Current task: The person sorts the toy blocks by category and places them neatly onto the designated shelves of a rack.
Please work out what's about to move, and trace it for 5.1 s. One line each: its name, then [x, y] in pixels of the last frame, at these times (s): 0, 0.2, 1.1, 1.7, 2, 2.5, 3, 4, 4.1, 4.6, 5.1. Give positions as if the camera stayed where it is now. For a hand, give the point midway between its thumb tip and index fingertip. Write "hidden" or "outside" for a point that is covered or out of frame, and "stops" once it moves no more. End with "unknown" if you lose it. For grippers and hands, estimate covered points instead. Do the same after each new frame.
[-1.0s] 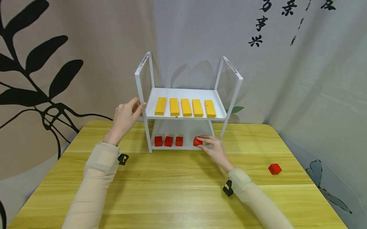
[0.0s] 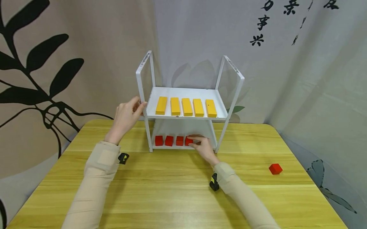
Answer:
red cube block: [276, 169] [276, 169] [276, 169] [276, 169] [276, 169] [276, 169] [276, 169] [275, 169] [274, 169] [265, 163] [252, 156]
right hand: [185, 140] [184, 140] [191, 140] [217, 146] [237, 150] [263, 158] [270, 165] [269, 168] [268, 167] [261, 162] [248, 155]

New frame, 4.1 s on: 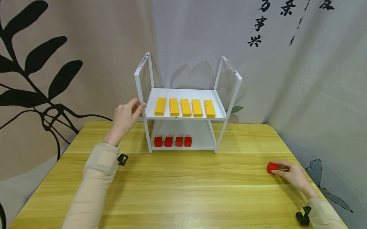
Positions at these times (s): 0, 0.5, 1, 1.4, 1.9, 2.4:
red cube block: [272, 168] [264, 163] [251, 155] [238, 151] [222, 150] [208, 150]
right hand: [267, 167] [260, 161] [247, 155] [234, 150] [219, 150] [205, 150]

